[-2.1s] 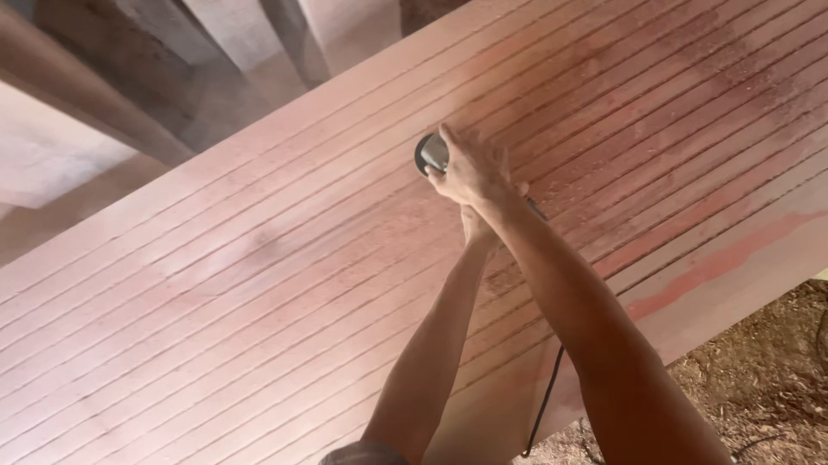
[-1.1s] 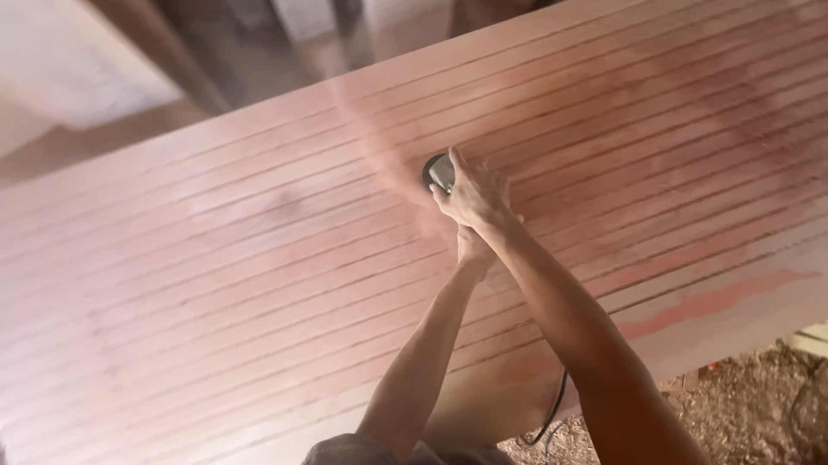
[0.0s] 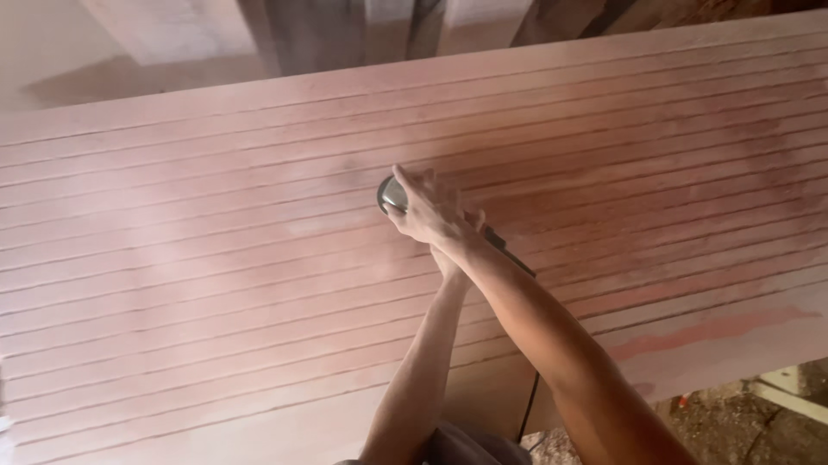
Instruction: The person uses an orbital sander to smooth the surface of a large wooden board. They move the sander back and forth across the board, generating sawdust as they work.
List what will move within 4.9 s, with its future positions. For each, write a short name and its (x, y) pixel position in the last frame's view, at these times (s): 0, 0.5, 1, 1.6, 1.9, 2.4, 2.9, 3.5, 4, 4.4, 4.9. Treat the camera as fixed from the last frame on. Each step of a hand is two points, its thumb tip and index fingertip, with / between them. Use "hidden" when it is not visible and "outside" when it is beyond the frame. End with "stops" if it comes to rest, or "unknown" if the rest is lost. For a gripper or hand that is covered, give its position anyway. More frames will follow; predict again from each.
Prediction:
red corded disc sander: (393, 195) (509, 170) (627, 173) (499, 181) (397, 201) (274, 241) (411, 209) (490, 196) (604, 194) (554, 200) (422, 230)
left hand: (479, 222)/(454, 210) (591, 214)/(557, 206) (680, 229)/(636, 220) (577, 234)/(537, 223) (479, 239)/(443, 216) (346, 252)/(342, 239) (489, 228)/(471, 216) (569, 228)/(538, 223) (661, 244)/(616, 237) (613, 255)/(572, 246) (489, 275)/(463, 258)
right hand: (391, 210)/(399, 165) (502, 187)/(522, 143) (612, 179)/(647, 151) (489, 193)/(514, 155) (386, 215)/(405, 175) (271, 259)/(276, 218) (408, 230)/(417, 182) (484, 211)/(501, 171) (590, 201)/(624, 173) (546, 211)/(576, 180) (409, 245)/(432, 207)

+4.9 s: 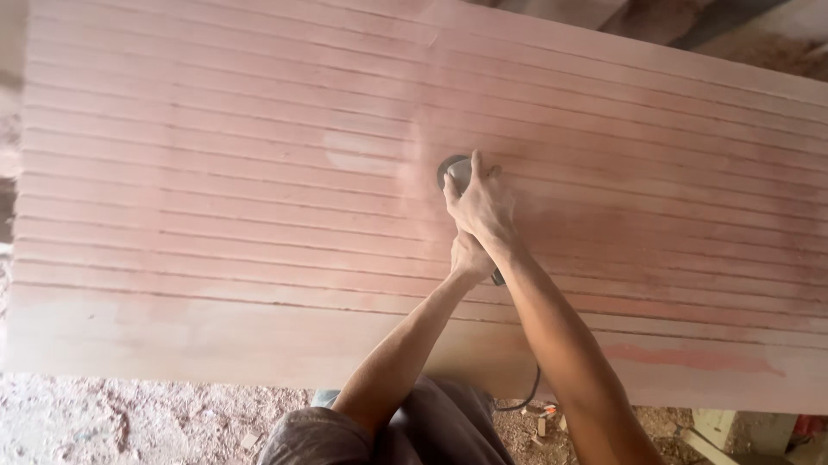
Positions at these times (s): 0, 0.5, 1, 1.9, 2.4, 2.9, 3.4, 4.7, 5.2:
red corded disc sander: (459, 172) (326, 164) (365, 184) (587, 224) (583, 216) (425, 216) (284, 239) (628, 231) (518, 231)
left hand: (508, 236)/(484, 214) (387, 212)/(369, 191) (442, 231)/(433, 220) (639, 287)/(591, 272) (612, 281)/(568, 259) (484, 272)/(458, 249) (364, 277)/(357, 261) (660, 295)/(606, 274) (560, 293)/(515, 259)
right hand: (446, 180)/(478, 151) (314, 173)/(340, 141) (357, 199)/(378, 168) (580, 230)/(605, 213) (581, 217)/(608, 205) (415, 223)/(442, 197) (279, 252)/(297, 225) (623, 225)/(651, 217) (513, 230)/(538, 215)

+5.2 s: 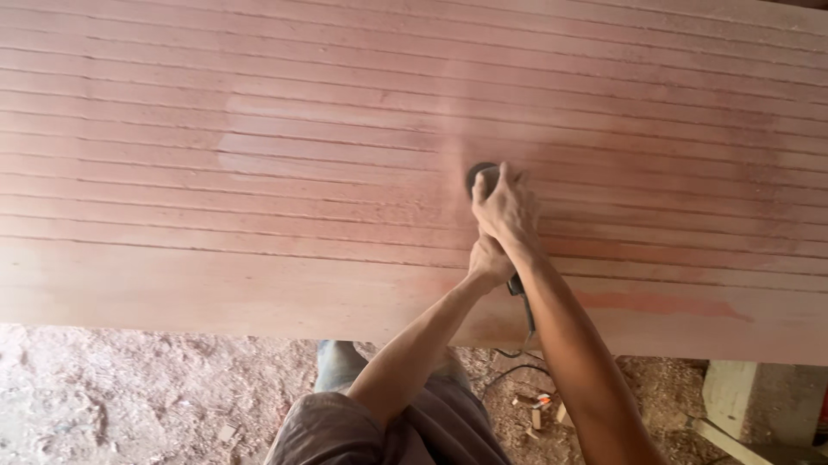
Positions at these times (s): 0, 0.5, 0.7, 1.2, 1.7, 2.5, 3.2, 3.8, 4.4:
red corded disc sander: (488, 180) (374, 187) (323, 198) (320, 222) (509, 227) (627, 256) (473, 248) (335, 250) (537, 246)
left hand: (532, 240)/(490, 212) (429, 244)/(403, 221) (389, 250)/(369, 234) (393, 268)/(392, 258) (571, 292)/(539, 274) (666, 320)/(611, 293) (527, 309)/(505, 291) (414, 283)/(411, 276) (602, 309)/(566, 293)
right hand: (480, 176)/(508, 161) (363, 189)/(392, 169) (309, 203)/(335, 177) (311, 233)/(334, 208) (501, 231)/(526, 212) (620, 250)/(647, 240) (462, 255)/(487, 233) (328, 261)/(345, 235) (525, 250)/(547, 229)

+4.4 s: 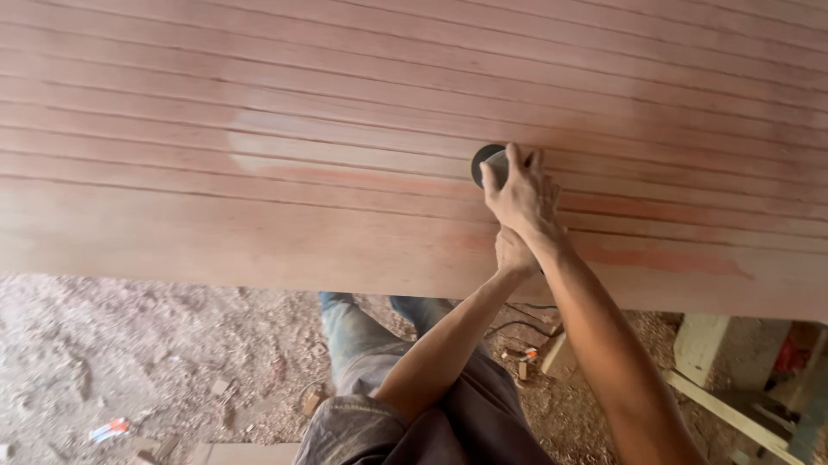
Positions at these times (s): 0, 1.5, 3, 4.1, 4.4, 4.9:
red corded disc sander: (497, 165) (430, 193) (395, 221) (437, 208) (353, 222) (229, 228)
left hand: (559, 230)/(525, 217) (484, 253)/(469, 240) (470, 275)/(451, 263) (484, 270)/(468, 262) (409, 277)/(396, 265) (296, 271)/(296, 264)
right hand: (483, 167)/(508, 145) (414, 201)/(441, 176) (373, 233)/(398, 203) (417, 216)/(448, 191) (328, 235)/(356, 203) (212, 246)/(228, 210)

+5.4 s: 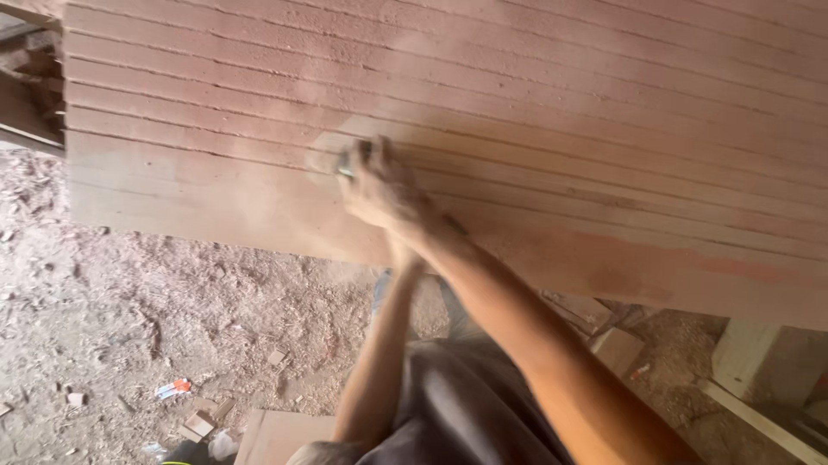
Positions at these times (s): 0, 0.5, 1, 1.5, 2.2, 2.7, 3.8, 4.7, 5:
red corded disc sander: (349, 161) (562, 197) (698, 215) (600, 210) (388, 198) (525, 220) (587, 200) (595, 212) (711, 234)
left hand: (426, 212)/(420, 203) (624, 259)/(595, 250) (724, 283)/(668, 258) (625, 280)/(603, 273) (441, 253)/(431, 239) (575, 281)/(561, 273) (617, 275)/(591, 250) (618, 275)/(614, 266) (711, 297)/(687, 294)
right hand: (347, 172)/(356, 148) (554, 207)/(578, 176) (695, 215)/(721, 203) (602, 211)/(625, 195) (399, 216)/(401, 189) (523, 230)/(546, 203) (585, 204)/(614, 181) (611, 224)/(624, 207) (725, 234)/(753, 220)

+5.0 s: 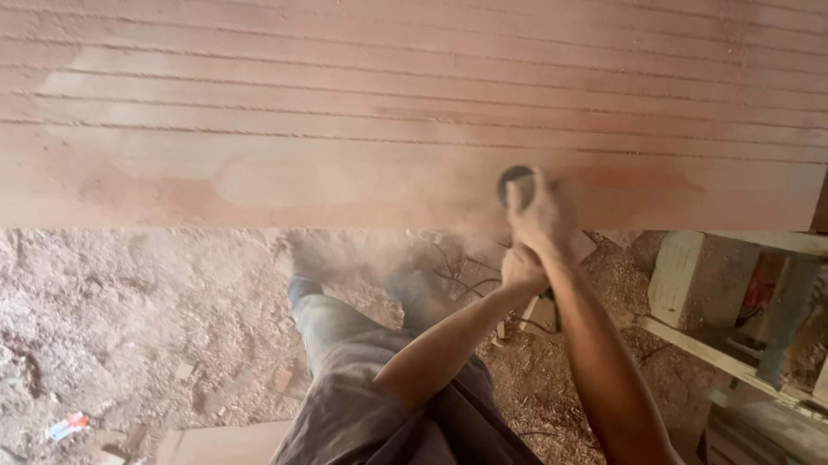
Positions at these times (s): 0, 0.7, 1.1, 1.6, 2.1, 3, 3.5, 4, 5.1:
red corded disc sander: (521, 187) (338, 196) (257, 214) (447, 217) (563, 200) (294, 227) (292, 229) (423, 145) outside
left hand: (548, 245)/(534, 248) (395, 247)/(392, 236) (332, 262)/(329, 248) (492, 273)/(483, 260) (567, 274)/(554, 263) (334, 251)/(334, 240) (330, 245)/(338, 231) (468, 195)/(457, 170) outside
right hand: (511, 185)/(537, 165) (327, 208)/(348, 177) (240, 231)/(250, 203) (442, 222)/(462, 196) (558, 197)/(576, 186) (475, 321)/(468, 316) (578, 353)/(577, 354) (609, 255)/(607, 253) outside

